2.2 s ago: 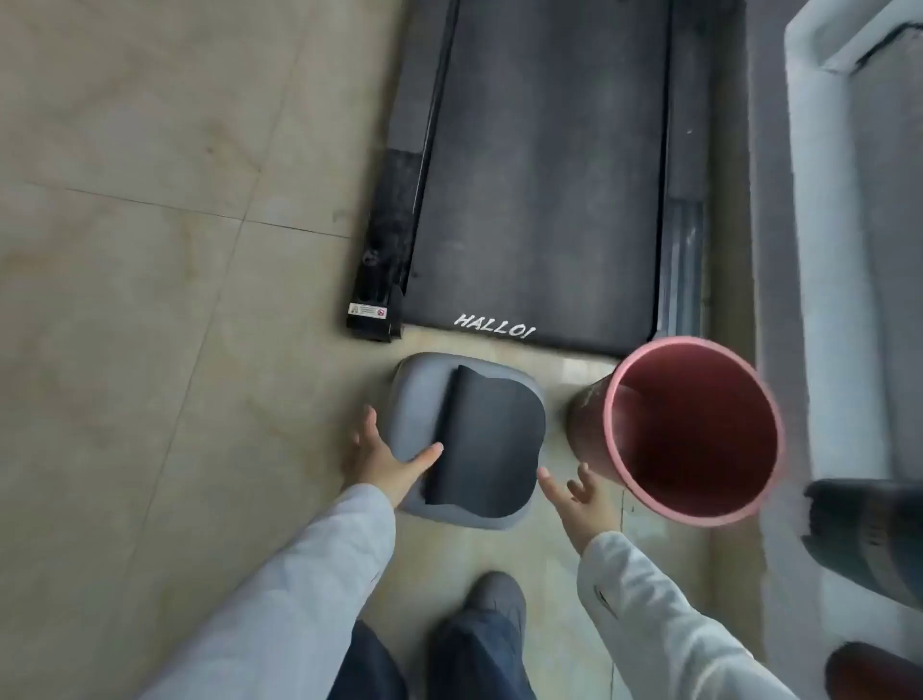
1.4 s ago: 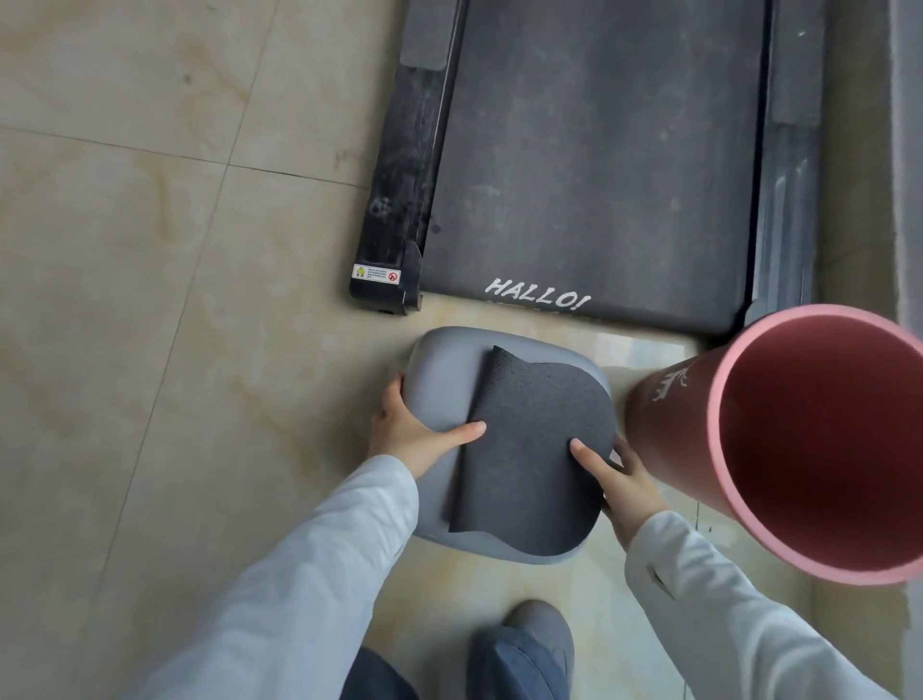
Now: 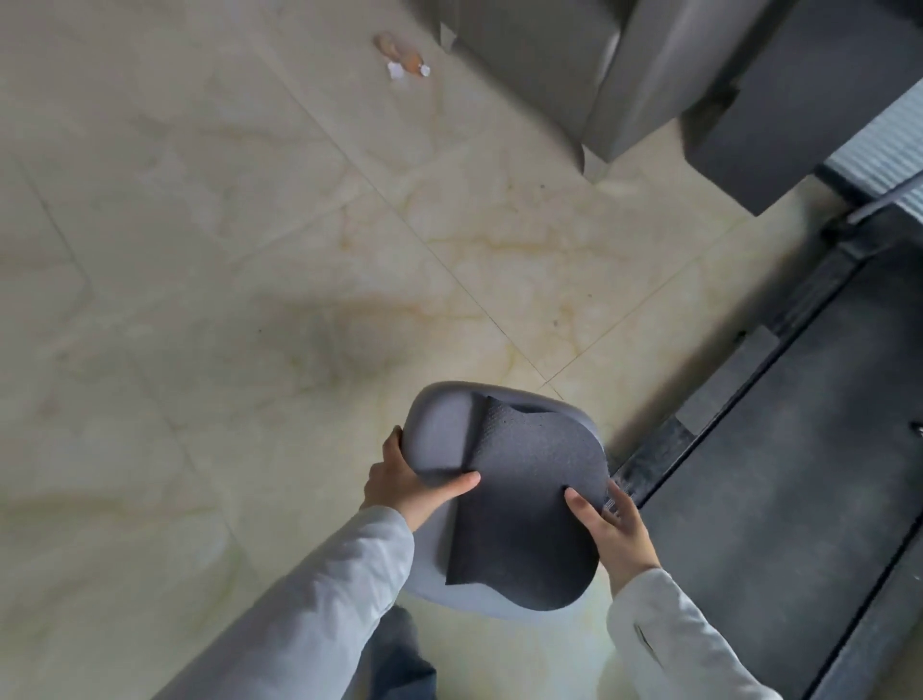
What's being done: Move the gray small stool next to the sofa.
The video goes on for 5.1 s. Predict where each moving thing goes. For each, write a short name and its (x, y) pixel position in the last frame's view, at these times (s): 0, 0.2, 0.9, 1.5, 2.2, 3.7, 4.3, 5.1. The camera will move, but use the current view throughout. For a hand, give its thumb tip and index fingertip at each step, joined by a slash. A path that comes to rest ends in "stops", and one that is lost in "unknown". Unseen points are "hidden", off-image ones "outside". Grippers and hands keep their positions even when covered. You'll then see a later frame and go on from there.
small gray plastic stool: (502, 498) (459, 429) (405, 187) (363, 49) outside (482, 68) (480, 108) (473, 89)
black Hello Kitty mat: (526, 504) (483, 430) (425, 178) (376, 40) outside (480, 60) (475, 101) (479, 83)
left hand: (475, 473)/(399, 423) (431, 402)/(360, 365) (379, 152)/(314, 154) (339, 10)/(295, 30) outside (486, 49)/(494, 49) (483, 93)/(499, 90) (469, 77)/(460, 71)
right hand: (561, 495)/(591, 475) (516, 417)/(550, 404) (451, 175)/(480, 184) (403, 45)/(436, 66) outside (484, 81)/(494, 111) (471, 121)/(477, 146) (489, 101)/(505, 119)

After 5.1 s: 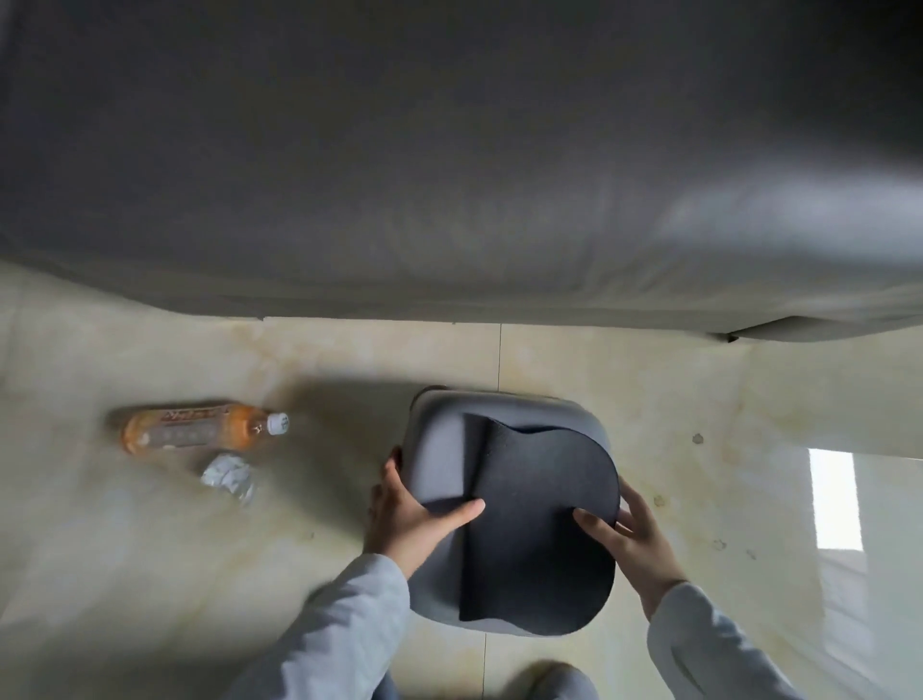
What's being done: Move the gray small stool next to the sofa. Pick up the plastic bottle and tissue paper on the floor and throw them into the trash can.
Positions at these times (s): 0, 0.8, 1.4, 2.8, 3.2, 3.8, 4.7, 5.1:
small gray plastic stool: (505, 508) (507, 493) (494, 477) stops
black Hello Kitty mat: (539, 527) (533, 506) (522, 466) stops
orange plastic bottle: (199, 427) (199, 427) (199, 427) (48, 524) hidden hidden hidden hidden
white tissue paper: (228, 475) (228, 475) (228, 475) (56, 638) hidden hidden hidden hidden
left hand: (480, 505)/(398, 444) (464, 491)/(392, 450) (195, 510)/(174, 509) (4, 650)/outside unknown
right hand: (573, 509)/(602, 467) (567, 488)/(618, 439) (228, 437)/(271, 372) (39, 593)/(139, 507) unknown

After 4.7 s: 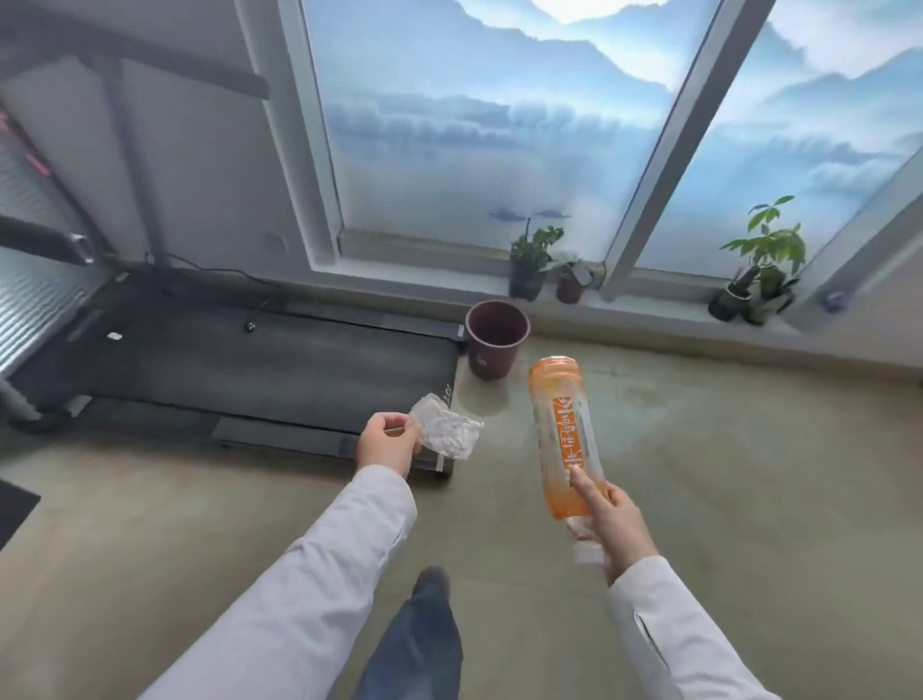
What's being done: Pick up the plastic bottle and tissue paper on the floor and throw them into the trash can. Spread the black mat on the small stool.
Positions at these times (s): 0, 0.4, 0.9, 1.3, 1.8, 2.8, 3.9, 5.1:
orange plastic bottle: (568, 447) (599, 314) (623, 263) (601, 248) (556, 255) (508, 301) hidden hidden
white tissue paper: (446, 427) (509, 312) (541, 259) (542, 256) (516, 265) (492, 302) hidden hidden
left hand: (416, 423)/(413, 423) (486, 306)/(486, 303) (525, 255)/(525, 249) (527, 250)/(525, 250) (504, 262)/(501, 266) (495, 305)/(492, 311) (400, 451)/(399, 461) outside
right hand: (565, 467)/(571, 472) (596, 324)/(603, 345) (625, 269)/(624, 288) (607, 247)/(612, 265) (562, 251)/(569, 266) (515, 292)/(523, 303) (399, 408)/(403, 415) outside

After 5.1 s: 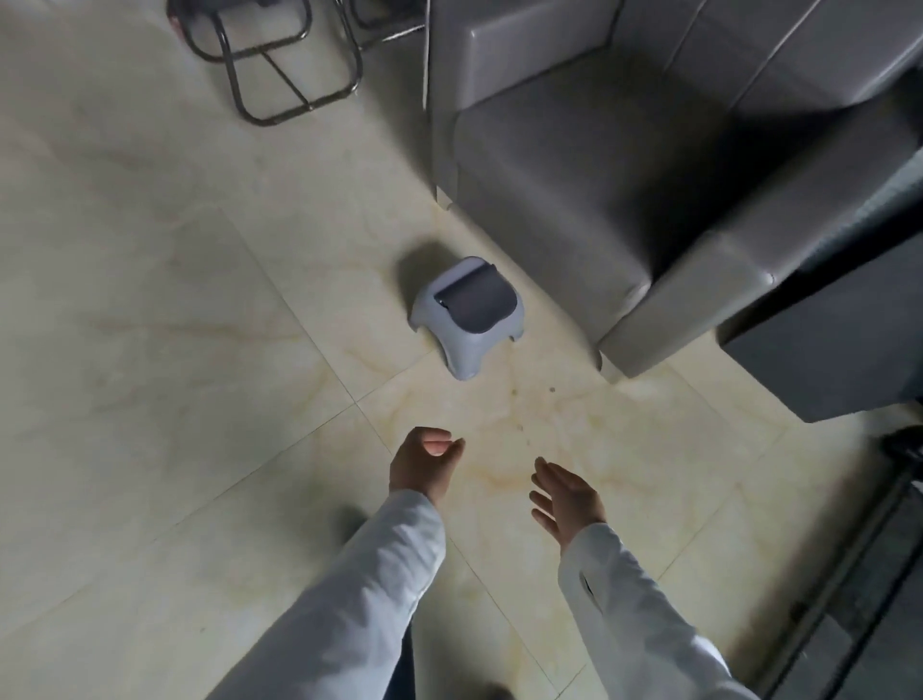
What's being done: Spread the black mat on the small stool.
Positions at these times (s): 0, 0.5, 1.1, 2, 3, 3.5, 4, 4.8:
left hand: (462, 441)/(449, 439) (408, 303)/(401, 307) (471, 248)/(465, 253) (484, 296)/(483, 293) (493, 281)/(491, 283) (466, 258)/(469, 253) (439, 261)/(440, 257) (434, 265)/(434, 263)
right hand: (532, 460)/(535, 462) (469, 313)/(474, 327) (512, 283)/(514, 301) (502, 322)/(495, 331) (496, 289)/(492, 289) (505, 306)/(501, 311) (518, 328)/(517, 335) (511, 330)/(515, 335)

